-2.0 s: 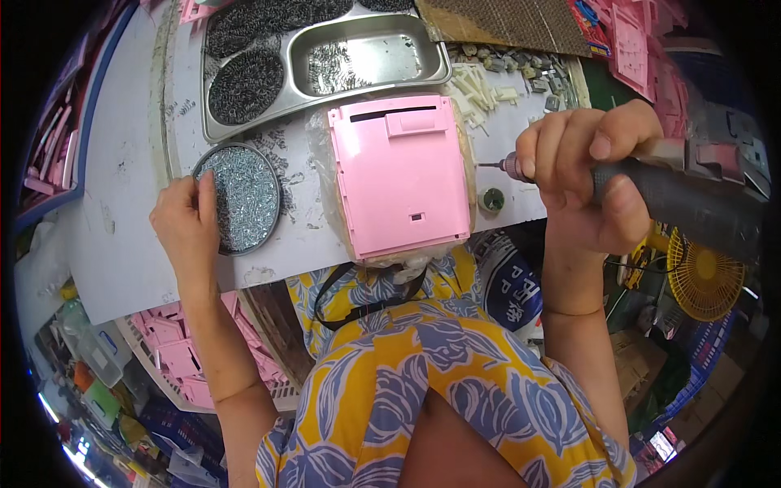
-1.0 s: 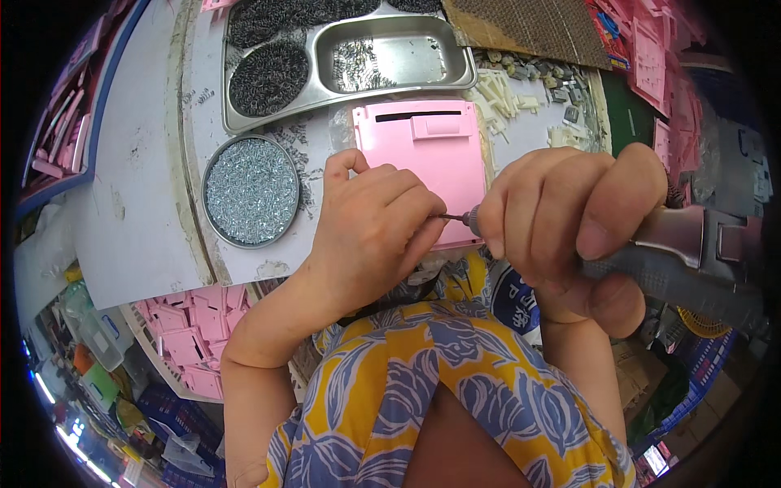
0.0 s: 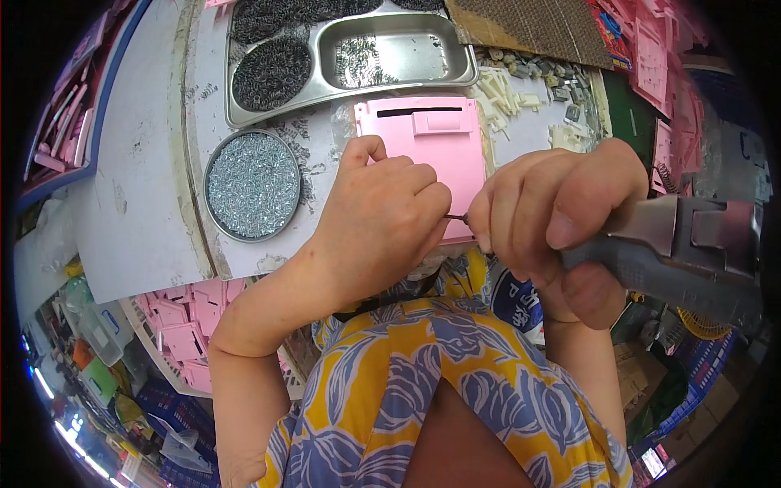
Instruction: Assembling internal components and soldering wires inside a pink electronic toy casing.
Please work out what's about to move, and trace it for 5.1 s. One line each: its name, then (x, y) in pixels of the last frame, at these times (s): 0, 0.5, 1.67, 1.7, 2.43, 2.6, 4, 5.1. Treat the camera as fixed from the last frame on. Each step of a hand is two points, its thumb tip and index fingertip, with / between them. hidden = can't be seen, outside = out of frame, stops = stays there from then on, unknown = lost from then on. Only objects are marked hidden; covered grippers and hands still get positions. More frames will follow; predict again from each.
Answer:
grey electric screwdriver: (641, 250) (650, 233) (605, 130) (602, 126) (443, 80) (437, 91) (387, 123) (443, 241)
left hand: (439, 217)/(426, 218) (448, 216)/(432, 215) (419, 206)/(412, 185) (418, 208)/(409, 188) (388, 207)/(370, 190) (378, 202)/(363, 187) (366, 194)/(363, 183) (358, 221)/(354, 215)
right hand: (575, 287)/(569, 209) (598, 265)/(578, 194) (685, 209)/(627, 118) (676, 203)/(613, 116) (518, 140)/(456, 62) (507, 120)/(439, 55) (313, 184)/(347, 120) (429, 304)/(397, 195)

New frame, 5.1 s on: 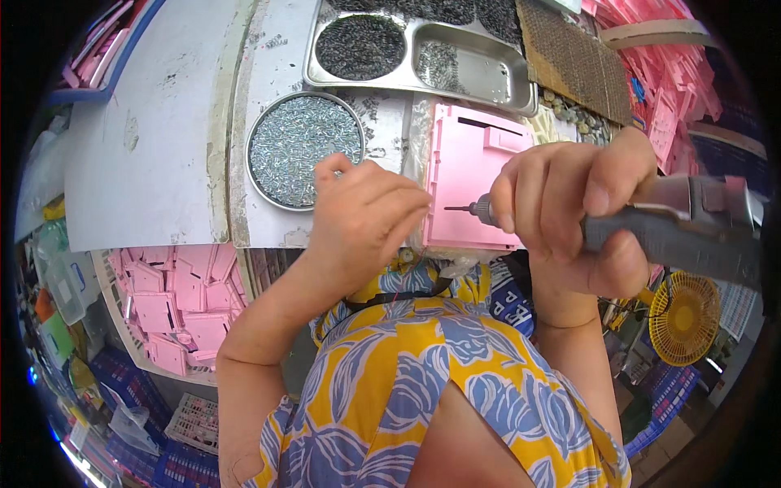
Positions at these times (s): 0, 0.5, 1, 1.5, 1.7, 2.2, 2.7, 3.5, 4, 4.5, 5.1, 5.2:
closed pink toy casing: (477, 178) (477, 178) (477, 178) (477, 178) (477, 178) (489, 189) (136, 294) hidden hidden hidden hidden hidden
grey electric screwdriver: (641, 222) (623, 266) (547, 346) (651, 147) (648, 147) (695, 144) (705, 157) (713, 166) (700, 109) stops
open pink toy casing with circuit board: hidden hidden hidden hidden hidden hidden hidden hidden hidden (478, 98) (477, 185) (475, 186)
left hand: (418, 211)/(419, 204) (437, 227)/(451, 214) (417, 215)/(440, 204) (396, 222)/(434, 209) (400, 222)/(435, 208) (536, 168)/(547, 146) (146, 312)/(150, 305) unknown
right hand: (632, 253)/(602, 192) (589, 296)/(574, 232) (443, 311)/(464, 293) (605, 122)/(604, 105) (586, 120)/(591, 114) (700, 138)/(693, 119) (685, 145)/(680, 126) (679, 164)/(686, 133) (675, 153)/(718, 159) (544, 156)/(513, 116) (538, 198)/(541, 211) (565, 216)/(569, 227)

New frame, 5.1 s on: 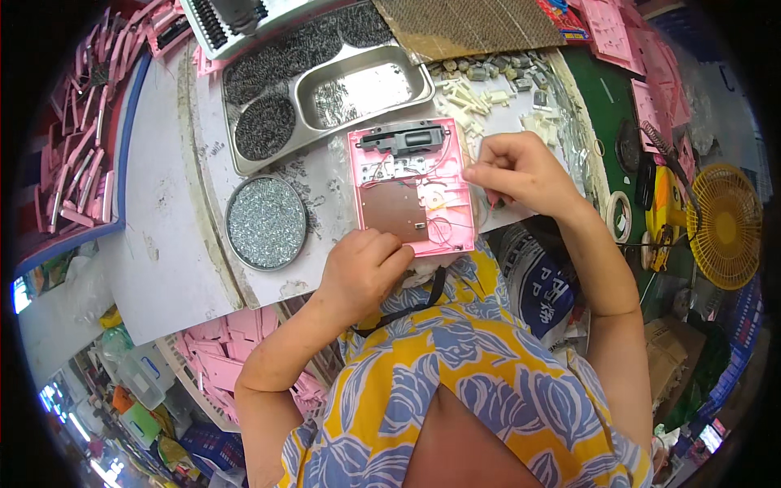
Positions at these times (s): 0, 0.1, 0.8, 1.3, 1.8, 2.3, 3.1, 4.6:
left hand: (399, 272)/(406, 255) (402, 273)/(408, 257) (419, 260)/(413, 256) (414, 272)/(415, 264) (444, 266)/(450, 245) (395, 256)/(389, 250) (389, 270)/(387, 254) (384, 271)/(387, 253)
right hand: (467, 174)/(484, 184) (501, 179)/(516, 186) (467, 175)/(464, 117) (489, 199)/(465, 173) (496, 293)/(488, 275) (447, 263)/(432, 242) (422, 248)/(418, 229) (451, 233)/(452, 221)

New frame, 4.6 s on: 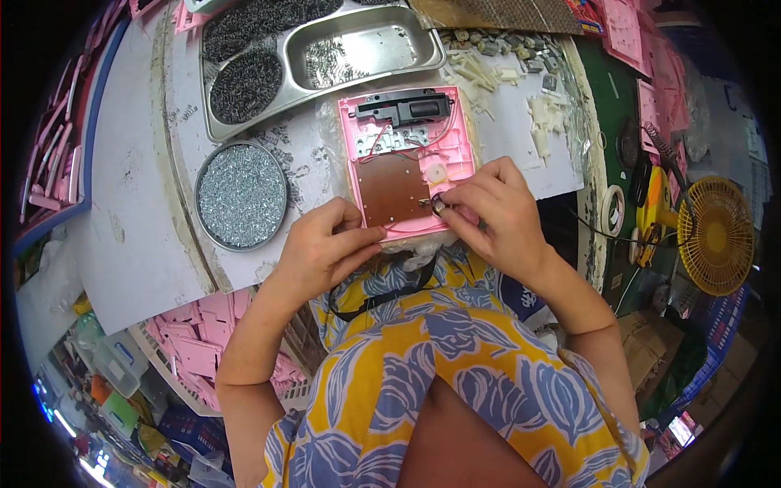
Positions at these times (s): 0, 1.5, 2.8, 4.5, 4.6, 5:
white plastic latch: hidden (582, 137) (551, 137) (449, 176) stops
small silver motor: hidden hidden hidden (545, 72) (546, 73) (498, 119)
left hand: (374, 252)/(379, 233) (342, 56)/(349, 53) (439, 185)/(430, 179) (427, 234)/(445, 180) (429, 233)/(446, 180) (479, 131)/(477, 105)
right hand: (451, 214)/(454, 201) (572, 140)/(581, 119) (563, 146)/(542, 123) (544, 77)/(544, 60) (542, 75)/(542, 59) (503, 138)/(495, 115)

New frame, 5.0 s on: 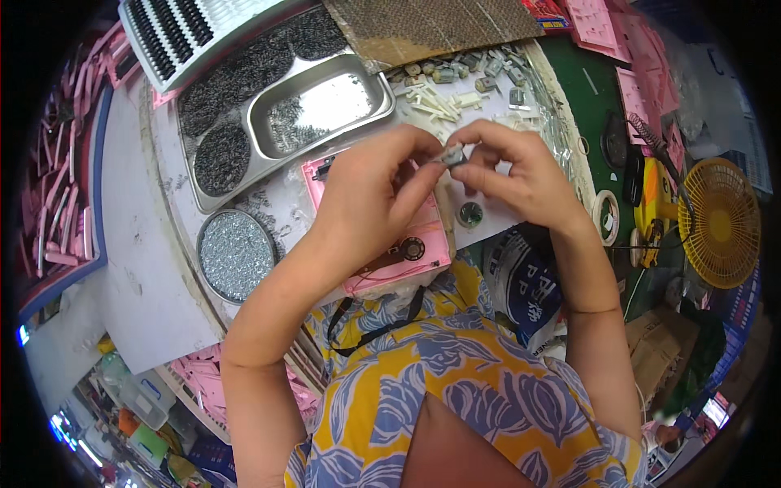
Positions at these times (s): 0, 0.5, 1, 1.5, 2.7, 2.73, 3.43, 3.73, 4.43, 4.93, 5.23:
small silver motor: (453, 157) (447, 166) (511, 146) (545, 148) (437, 241) (436, 241) (436, 259) (432, 264) (455, 236) (448, 196) (413, 184)
left hand: (433, 175)/(427, 148) (436, 175)/(434, 200) (444, 108)/(431, 106) (442, 48)/(440, 39) (418, 263)/(413, 225) (420, 263)/(413, 223) (417, 271)/(411, 252) (410, 273)/(406, 262) (400, 197)/(390, 185) (370, 213)/(362, 207) (359, 218)/(352, 214)
right hand: (461, 176)/(452, 152) (458, 179)/(445, 141) (503, 170)/(492, 119) (539, 169)/(534, 125) (445, 263)/(427, 215) (441, 264)/(423, 217) (442, 272)/(441, 249) (438, 274)/(437, 256) (461, 245)/(461, 229) (450, 210)/(450, 183) (420, 194)/(419, 171)

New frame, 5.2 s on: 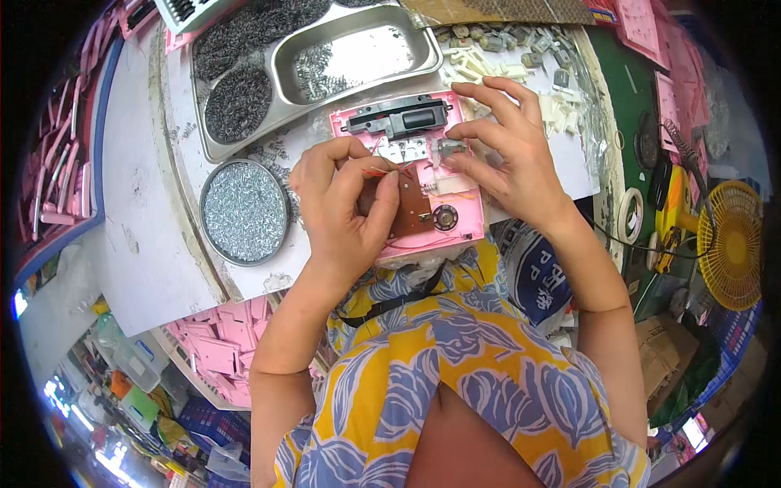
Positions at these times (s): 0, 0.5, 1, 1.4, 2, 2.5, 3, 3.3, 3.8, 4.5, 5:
black-handled soldering iron: (692, 168) (692, 168) (692, 168) (692, 168) (692, 168) (694, 175) (593, 212) (556, 205) (554, 204) (554, 209) (560, 199)
left hand: (389, 177)/(383, 171) (399, 140)/(393, 137) (414, 171)/(413, 156) (380, 180)/(369, 176) (427, 171)/(428, 167) (434, 173)/(431, 167) (443, 161)/(439, 151) (444, 162)/(440, 153) (440, 162)/(438, 149) stops
right hand: (456, 159)/(459, 135) (447, 159)/(447, 137) (441, 164)/(447, 153) (445, 167)/(446, 157) (496, 179)/(499, 169) (703, 184)/(704, 188) (583, 205)/(592, 186) (533, 205)/(542, 183) (526, 207)/(537, 185) (527, 211)/(542, 188) (538, 201)/(553, 179)

